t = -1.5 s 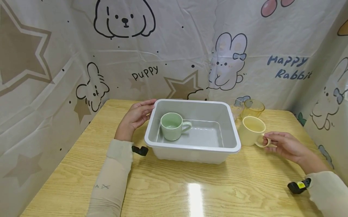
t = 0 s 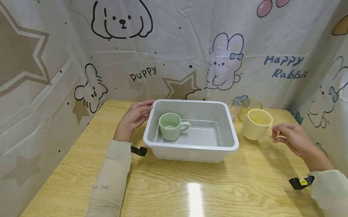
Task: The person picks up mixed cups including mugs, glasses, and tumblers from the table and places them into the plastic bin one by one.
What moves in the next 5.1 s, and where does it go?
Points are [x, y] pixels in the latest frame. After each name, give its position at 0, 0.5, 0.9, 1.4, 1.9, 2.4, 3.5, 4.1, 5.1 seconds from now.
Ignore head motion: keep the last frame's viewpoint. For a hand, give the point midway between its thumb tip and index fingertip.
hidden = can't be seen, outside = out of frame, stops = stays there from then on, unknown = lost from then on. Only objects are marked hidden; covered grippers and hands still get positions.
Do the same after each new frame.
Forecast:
pale yellow mug: [257, 124] [258, 118] [257, 113] [252, 108] [244, 104] [229, 108] [189, 123] [178, 130] [172, 135]
right hand: [269, 129] [271, 123] [270, 117] [267, 110] [259, 105] [244, 108] [205, 119] [193, 127] [189, 136]

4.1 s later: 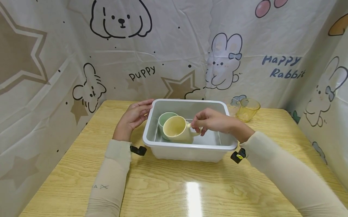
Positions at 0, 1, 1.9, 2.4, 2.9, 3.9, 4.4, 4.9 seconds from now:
pale yellow mug: [177, 130] [171, 135] [174, 136] [169, 136] [171, 136] [175, 136] stops
right hand: [192, 127] [188, 135] [189, 136] [187, 137] [188, 138] [195, 123] [214, 102] [234, 97]

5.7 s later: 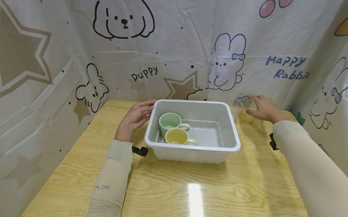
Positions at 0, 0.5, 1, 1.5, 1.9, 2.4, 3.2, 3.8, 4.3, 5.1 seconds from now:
translucent amber tumbler: [249, 112] [249, 112] [252, 111] [260, 114] [264, 115] [268, 109] [259, 99] [246, 98] [233, 101] [213, 113]
right hand: [244, 103] [243, 105] [247, 108] [253, 109] [257, 110] [260, 105] [249, 95] [236, 94] [223, 95] [204, 109]

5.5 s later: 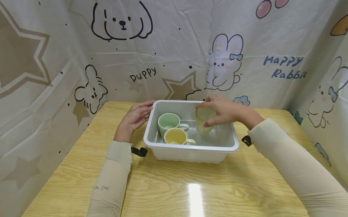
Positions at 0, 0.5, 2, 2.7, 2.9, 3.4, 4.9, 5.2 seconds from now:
translucent amber tumbler: [205, 119] [202, 126] stops
right hand: [199, 117] [197, 124] [197, 123] [206, 109] [211, 104] [222, 96] [222, 104] [222, 105]

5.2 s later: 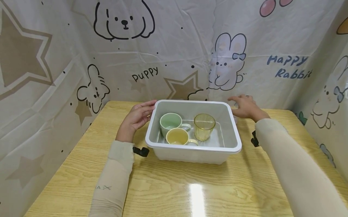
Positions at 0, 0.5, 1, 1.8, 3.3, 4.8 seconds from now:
clear glass: [235, 113] [237, 114] [241, 112] [247, 109] [251, 100] [224, 115]
right hand: [225, 105] [228, 107] [234, 106] [239, 104] [241, 96] [216, 111]

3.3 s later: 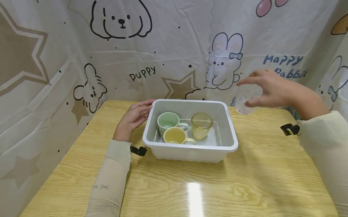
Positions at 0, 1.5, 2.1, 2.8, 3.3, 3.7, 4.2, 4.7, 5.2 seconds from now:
clear glass: [247, 99] [221, 114] [212, 126] [210, 129] [207, 133] [205, 135] [204, 137] stops
right hand: [237, 95] [213, 111] [205, 124] [203, 128] [201, 134] [200, 136] [200, 140] stops

